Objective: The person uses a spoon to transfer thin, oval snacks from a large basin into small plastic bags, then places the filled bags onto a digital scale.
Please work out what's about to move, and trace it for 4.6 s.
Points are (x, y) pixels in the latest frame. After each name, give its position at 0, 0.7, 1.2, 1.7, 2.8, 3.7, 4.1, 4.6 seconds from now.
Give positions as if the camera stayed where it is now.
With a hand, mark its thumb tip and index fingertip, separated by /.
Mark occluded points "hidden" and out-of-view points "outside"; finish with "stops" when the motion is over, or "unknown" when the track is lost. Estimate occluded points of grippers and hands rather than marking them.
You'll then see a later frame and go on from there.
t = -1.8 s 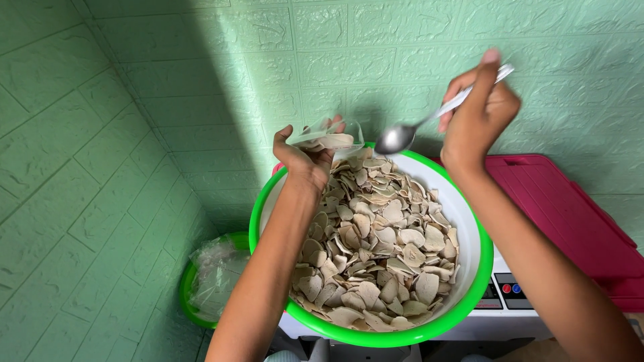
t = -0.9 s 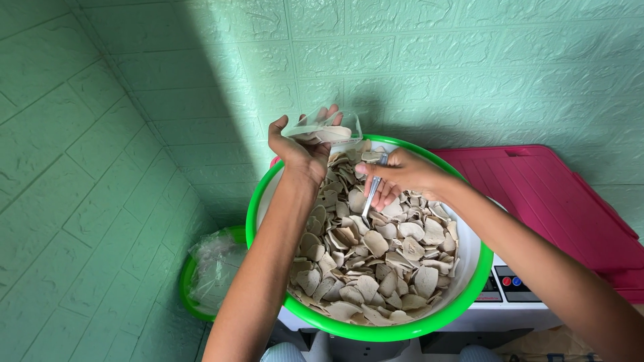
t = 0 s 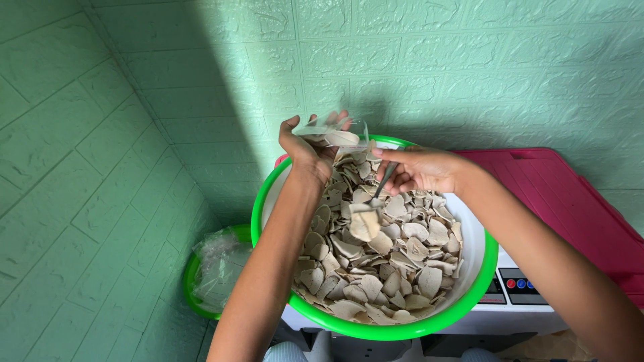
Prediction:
metal spoon: (383, 182) (411, 91) (425, 111) (397, 138) (424, 148) (431, 149) (425, 149) (430, 150)
small clear plastic bag of snacks: (333, 136) (343, 127) (334, 123) (351, 115) (366, 128) (370, 116) (361, 119) (373, 115)
left hand: (299, 117)/(318, 116) (306, 118)/(321, 119) (309, 121)/(307, 119) (330, 108)/(329, 97) (387, 152)/(371, 125) (377, 122)/(373, 104) (383, 127)/(367, 101) (372, 122)/(366, 107)
right hand: (375, 152)/(376, 177) (409, 68)/(400, 91) (453, 52)/(419, 101) (356, 131)/(357, 143) (384, 114)/(388, 125) (379, 125)/(388, 122) (377, 127)/(379, 120) (391, 114)/(392, 117)

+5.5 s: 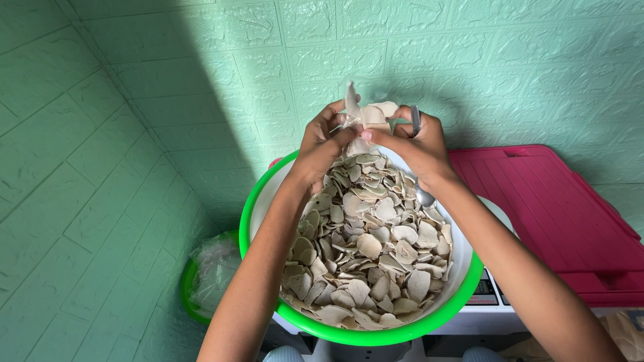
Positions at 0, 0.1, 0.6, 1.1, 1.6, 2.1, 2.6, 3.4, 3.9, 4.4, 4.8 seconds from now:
metal spoon: (420, 153) (421, 152) (421, 153) (425, 135) (422, 154) (428, 152) (412, 158) (387, 153) (379, 164) (381, 166) (371, 189)
small clear plastic bag of snacks: (366, 117) (367, 117) (366, 112) (378, 121) (370, 117) (373, 114) (340, 109) (332, 104) stops
left hand: (365, 126)/(361, 100) (365, 127)/(361, 98) (364, 127)/(356, 104) (379, 133)/(368, 106) (359, 113)/(363, 104) (373, 126)/(369, 106) (357, 116)/(352, 109) (367, 125)/(345, 109) (366, 130)/(345, 111) (364, 129)/(342, 109) (360, 130)/(340, 111)
right hand: (362, 135)/(379, 127) (367, 135)/(383, 127) (382, 124)/(381, 118) (369, 123)/(390, 132) (393, 115)/(384, 112) (376, 122)/(390, 125) (416, 97)/(388, 118) (381, 121)/(383, 146) (374, 126)/(376, 155) (372, 123)/(374, 158) (356, 156)/(363, 187)

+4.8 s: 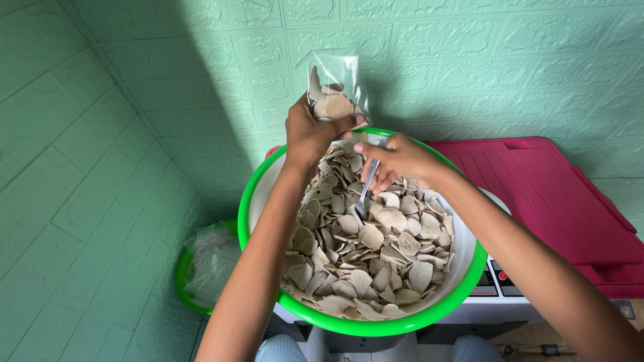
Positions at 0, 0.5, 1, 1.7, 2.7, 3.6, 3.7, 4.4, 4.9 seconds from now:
metal spoon: (370, 178) (368, 182) (367, 176) (429, 73) (379, 199) (444, 79) (463, 63) (459, 123) (545, 119)
small clear plastic bag of snacks: (333, 93) (338, 99) (336, 101) (367, 139) (338, 115) (370, 155) (369, 150) (379, 108) (484, 92)
left hand: (361, 118)/(340, 98) (356, 128)/(343, 98) (349, 127)/(338, 108) (376, 169)/(378, 146) (345, 144)/(336, 126) (383, 183)/(387, 162) (382, 177)/(385, 157) (403, 141)/(384, 72) (408, 151)/(380, 68)
right hand: (355, 144)/(362, 176) (356, 154)/(360, 182) (360, 144)/(363, 171) (460, 21)/(437, 63) (371, 163)/(373, 194) (479, 15)/(450, 71) (509, 2)/(463, 60) (399, 96)/(385, 91) (475, 95)/(494, 86)

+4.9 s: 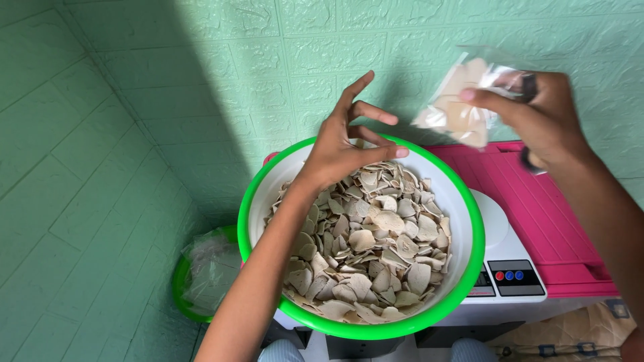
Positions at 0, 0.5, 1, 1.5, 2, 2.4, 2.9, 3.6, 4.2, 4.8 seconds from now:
metal spoon: (530, 123) (546, 209) (578, 224) (615, 215) (591, 176) (458, 197) (399, 222) (378, 222) (386, 213) (538, 161)
small clear plastic bag of snacks: (468, 99) (515, 200) (528, 212) (512, 213) stops
left hand: (400, 156)/(371, 75) (389, 144)/(365, 78) (382, 141)/(362, 84) (380, 141)/(369, 91) (373, 138)/(372, 100) (369, 138)/(374, 106) (366, 136)/(372, 107) (367, 139)/(373, 114) (367, 140)/(376, 123) (366, 137)/(379, 124)
right hand: (463, 101)/(481, 92) (493, 190)/(495, 192) (495, 202)/(531, 214) (537, 189)/(545, 193) (622, 150)/(575, 164) (476, 187)/(458, 186) (414, 213)/(405, 224) (393, 209)/(387, 220) (399, 200)/(387, 209) (547, 163)/(535, 163)

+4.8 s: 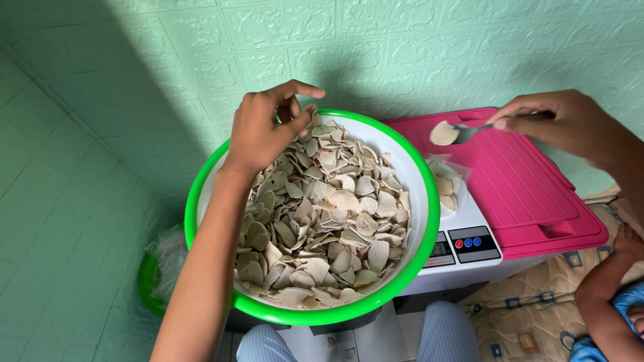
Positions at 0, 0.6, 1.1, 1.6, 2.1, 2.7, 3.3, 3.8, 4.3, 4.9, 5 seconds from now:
metal spoon: (488, 126) (489, 140) (481, 140) (480, 139) (470, 150) (482, 131) (398, 181) (336, 213) (339, 203) (321, 199) (320, 193)
right hand: (496, 127)/(486, 128) (498, 141)/(492, 139) (494, 137)/(486, 137) (488, 136)/(489, 135) (483, 148)/(484, 151) (493, 130)/(495, 131) (415, 180)/(405, 170) (352, 207)/(353, 212) (348, 196)/(352, 200) (325, 192)/(331, 191) (324, 190)/(327, 190)

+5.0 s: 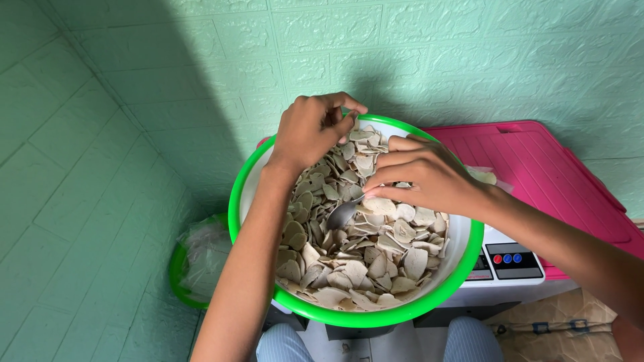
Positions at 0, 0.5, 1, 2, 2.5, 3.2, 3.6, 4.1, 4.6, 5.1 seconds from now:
metal spoon: (361, 198) (361, 220) (400, 171) (534, 172) (538, 165) (548, 154) (539, 147) (518, 158) (515, 167) (535, 137)
right hand: (365, 195)/(368, 195) (362, 214)/(361, 219) (404, 171)/(398, 174) (546, 169)/(548, 171) (549, 166)/(553, 161) (561, 153)/(567, 150) (558, 146)/(556, 144) (533, 154)/(533, 158) (542, 169)/(525, 168) (554, 139)/(548, 138)

